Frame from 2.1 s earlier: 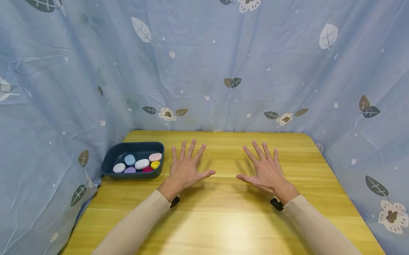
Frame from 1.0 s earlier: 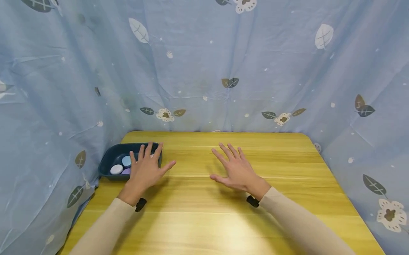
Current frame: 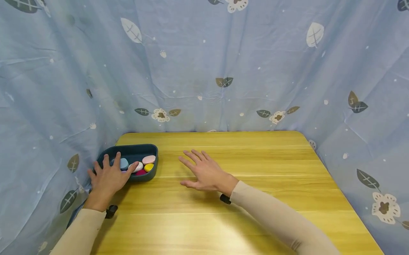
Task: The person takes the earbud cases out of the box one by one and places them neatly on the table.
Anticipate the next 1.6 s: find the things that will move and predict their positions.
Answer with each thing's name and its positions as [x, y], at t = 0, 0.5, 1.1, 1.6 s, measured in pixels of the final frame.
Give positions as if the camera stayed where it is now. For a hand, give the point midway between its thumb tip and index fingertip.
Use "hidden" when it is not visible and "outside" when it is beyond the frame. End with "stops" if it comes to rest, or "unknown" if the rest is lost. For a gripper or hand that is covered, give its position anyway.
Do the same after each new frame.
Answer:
dark blue plastic box: [127, 163] [127, 163] [131, 161] [139, 159]
pale pink earbud case: [149, 159] [149, 159] [152, 157] [159, 156]
yellow earbud case: [149, 167] [149, 167] [152, 165] [159, 164]
white oval earbud case: [137, 166] [137, 166] [139, 164] [146, 163]
light blue earbud case: [123, 164] [123, 164] [126, 161] [133, 159]
magenta earbud case: [141, 172] [141, 172] [144, 170] [151, 168]
right hand: [177, 170] [168, 173] [155, 176] [160, 174]

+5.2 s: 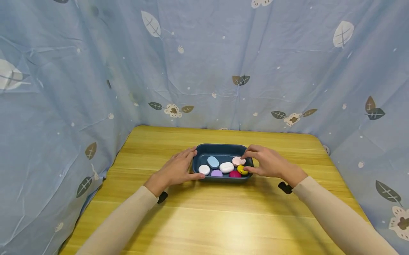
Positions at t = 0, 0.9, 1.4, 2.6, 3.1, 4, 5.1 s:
pale pink earbud case: [239, 161] [237, 162] [236, 161] [242, 149] [261, 149] [263, 158] hidden
right hand: [241, 166] [230, 162] [229, 163] [236, 151] [255, 149] [256, 156] [234, 169]

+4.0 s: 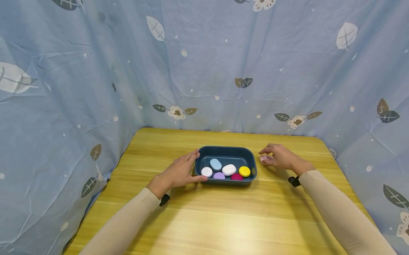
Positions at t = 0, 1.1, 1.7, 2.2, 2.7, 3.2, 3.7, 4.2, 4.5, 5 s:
yellow earbud case: [245, 171] [245, 171] [243, 171] [243, 165] [253, 153] [273, 152] [282, 158] [282, 161] stops
right hand: [259, 158] [237, 171] [239, 174] [239, 169] [249, 156] [269, 155] [278, 160] [278, 162] [274, 156] [253, 152]

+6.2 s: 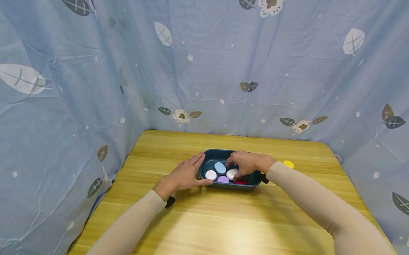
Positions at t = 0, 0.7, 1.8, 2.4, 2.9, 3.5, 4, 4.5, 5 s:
white oval earbud case: [233, 174] [233, 173] [250, 157] [275, 154] [293, 158] [303, 166] stops
right hand: [228, 174] [228, 176] [245, 159] [270, 156] [288, 159] [298, 166] [299, 167] [290, 158] [260, 157]

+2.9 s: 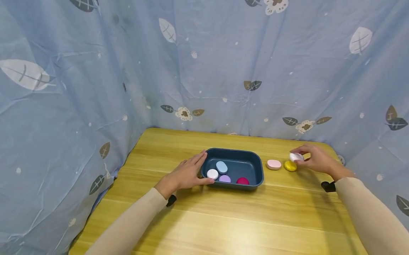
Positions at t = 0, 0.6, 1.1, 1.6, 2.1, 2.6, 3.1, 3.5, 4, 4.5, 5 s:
white oval earbud case: [296, 157] [306, 166] [307, 166] stops
light blue earbud case: [222, 166] [222, 166] [222, 166] [222, 166] [222, 166] [222, 166] [222, 166] [222, 166] [222, 167] [223, 163] [233, 158]
right hand: [291, 159] [301, 165] [302, 167] [292, 157] [263, 157] [236, 161] [223, 167] [219, 171] [218, 171] [219, 168] [229, 162]

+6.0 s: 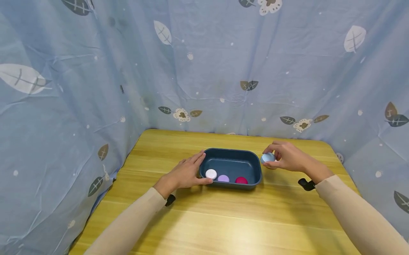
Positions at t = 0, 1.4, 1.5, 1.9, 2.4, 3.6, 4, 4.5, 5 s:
light blue earbud case: [268, 158] [275, 174] stops
magenta earbud case: [241, 181] [241, 181] [241, 181] [241, 181] [241, 181] [241, 181] [239, 180] [236, 178] [238, 171]
right hand: [262, 161] [269, 177] [270, 177] [271, 172] [260, 160] [237, 179] [235, 181] [234, 181] [235, 174]

